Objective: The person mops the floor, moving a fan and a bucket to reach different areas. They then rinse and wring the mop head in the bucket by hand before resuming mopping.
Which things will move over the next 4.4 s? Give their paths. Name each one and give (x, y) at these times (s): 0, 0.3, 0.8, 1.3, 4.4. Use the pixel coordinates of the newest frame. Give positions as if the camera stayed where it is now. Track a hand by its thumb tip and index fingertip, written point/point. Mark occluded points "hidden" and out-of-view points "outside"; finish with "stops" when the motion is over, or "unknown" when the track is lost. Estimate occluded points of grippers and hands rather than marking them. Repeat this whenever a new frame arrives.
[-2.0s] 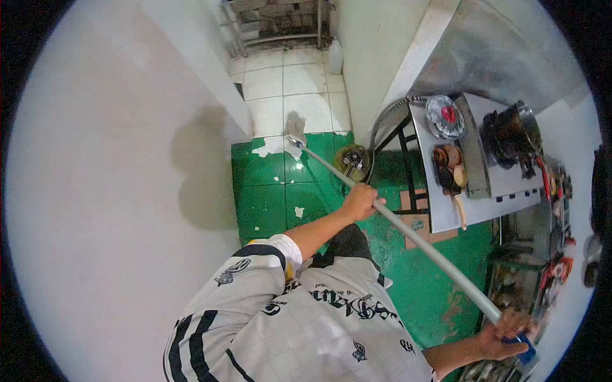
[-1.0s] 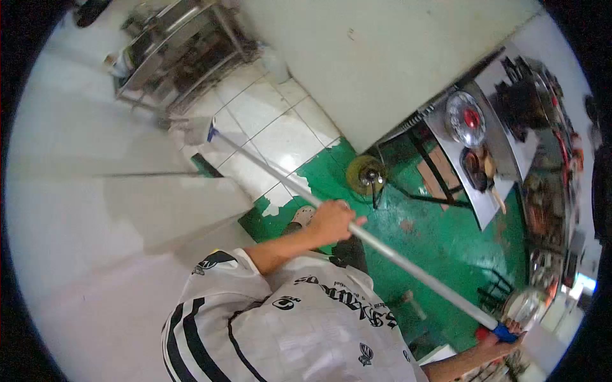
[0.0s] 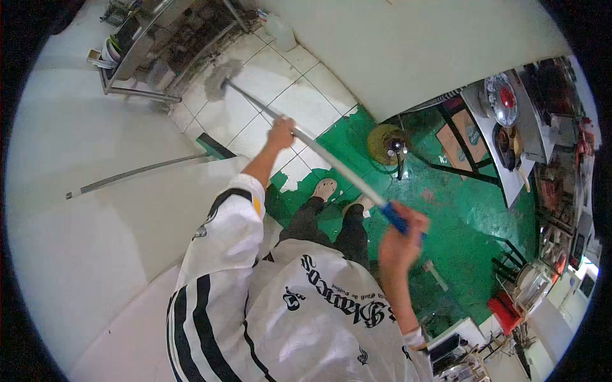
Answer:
string mop with silver pole and blue grip: (295, 132) (334, 159) (398, 229) (348, 134) (372, 178)
left hand: (290, 133)/(291, 124) (354, 183)/(353, 178) (423, 284)/(423, 281) (339, 135)/(335, 129) (402, 208)/(400, 203)
right hand: (416, 218)/(412, 217) (475, 279)/(469, 278) outside/(486, 380) (456, 241)/(445, 238) (526, 301)/(519, 303)

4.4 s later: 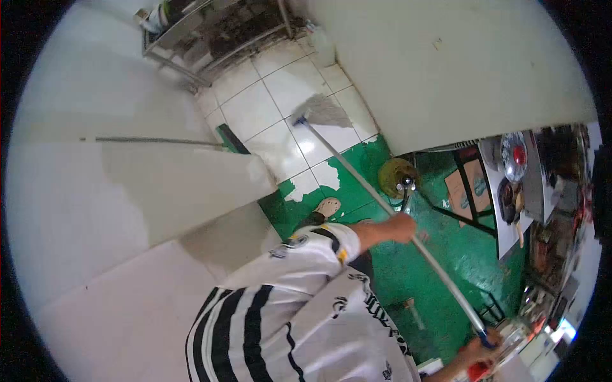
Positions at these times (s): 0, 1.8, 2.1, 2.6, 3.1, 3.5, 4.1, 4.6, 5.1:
string mop with silver pole and blue grip: (382, 203) (388, 273) (339, 194) (349, 204) (390, 261) (352, 199) (412, 325) (439, 269) (468, 300)
left hand: (404, 238)/(403, 233) (412, 321)/(412, 316) (359, 220)/(357, 217) (370, 233)/(367, 230) (400, 306)/(403, 303) (349, 212)/(345, 204) (402, 342)/(401, 337) (416, 247)/(416, 242) (474, 316)/(472, 313)

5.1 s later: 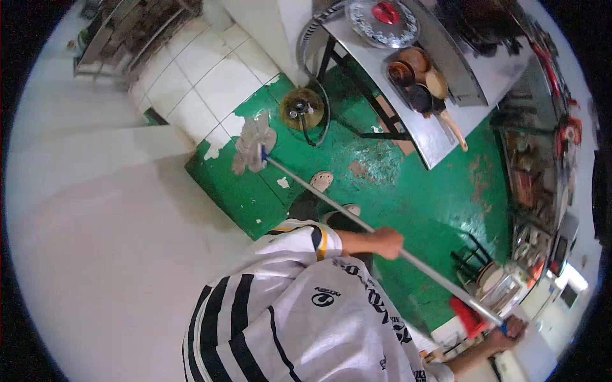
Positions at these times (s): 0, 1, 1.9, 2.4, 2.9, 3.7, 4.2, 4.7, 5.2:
string mop with silver pole and blue grip: (368, 227) (434, 227) (530, 222) (485, 221) (519, 219) (503, 269) (539, 249) (537, 257) (548, 217)
left hand: (392, 254)/(389, 249) (452, 235)/(450, 232) (540, 228)/(538, 226) (475, 213)/(471, 212) (534, 218)/(531, 217) (511, 272)/(508, 270) (534, 255)/(531, 252) (532, 270)/(530, 269) (534, 215)/(534, 214)
right hand: (525, 328)/(517, 336) (555, 248)/(552, 255) unknown

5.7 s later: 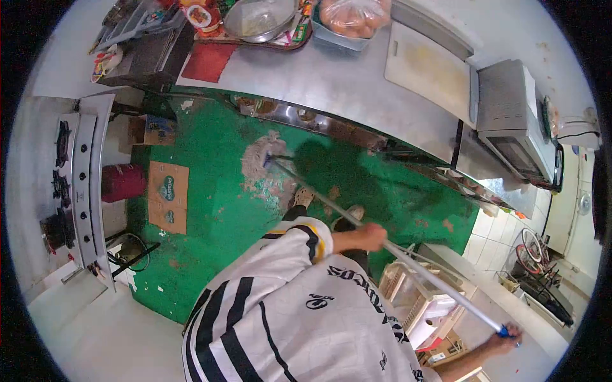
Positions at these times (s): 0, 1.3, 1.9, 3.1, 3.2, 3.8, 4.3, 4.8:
string mop with silver pole and blue grip: (359, 224) (457, 237) (231, 296) (222, 191) (209, 223) (187, 313) (223, 244) (221, 321)
left hand: (376, 243)/(372, 239) (471, 250)/(468, 245) (240, 279)/(238, 277) (235, 177)/(235, 176) (222, 208)/(222, 205) (194, 291)/(193, 292) (238, 226)/(238, 225) (239, 297)/(236, 297)

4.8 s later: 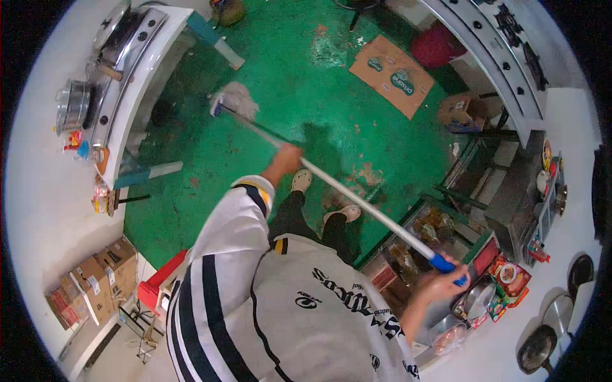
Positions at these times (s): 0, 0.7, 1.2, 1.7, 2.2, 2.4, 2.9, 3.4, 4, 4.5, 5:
string mop with silver pole and blue grip: (304, 161) (395, 226) (300, 199) (404, 252) (262, 220) (211, 225) (285, 268) (364, 333) outside outside outside
left hand: (302, 165)/(301, 160) (413, 252)/(410, 248) (304, 195)/(299, 193) (424, 266)/(423, 262) (276, 213)/(273, 211) (229, 215)/(227, 214) (323, 288)/(314, 283) (365, 353)/(360, 343) (321, 365)/(323, 362) (312, 364)/(315, 359) (299, 370)/(300, 369)
right hand: (469, 269)/(468, 272) (531, 364)/(531, 371) (482, 270)/(488, 269) unknown

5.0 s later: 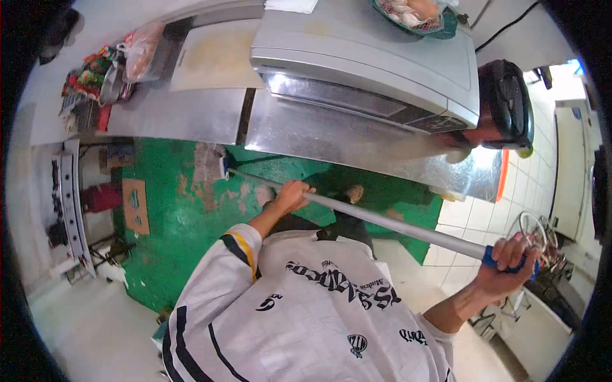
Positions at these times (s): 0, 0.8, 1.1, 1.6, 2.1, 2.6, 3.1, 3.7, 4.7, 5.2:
string mop with silver pole and blue grip: (308, 196) (444, 208) (490, 220) (479, 226) (424, 249) (510, 223) (508, 235) (533, 251) stops
left hand: (309, 196)/(308, 195) (419, 210)/(416, 206) (484, 229)/(484, 227) (490, 233)/(486, 231) (389, 232)/(384, 233) (493, 217)/(491, 216) (502, 237)/(500, 235) (519, 239)/(517, 244) (536, 246)/(535, 245) (532, 236)/(531, 237)
right hand: (537, 251)/(527, 259) (568, 235)/(563, 241) (588, 260)/(584, 264) (589, 251)/(585, 258) (531, 229)/(530, 231) (578, 217)/(577, 220) (568, 251)/(566, 252) (569, 256)/(569, 255) (584, 252)/(583, 251) (584, 242)/(583, 242)

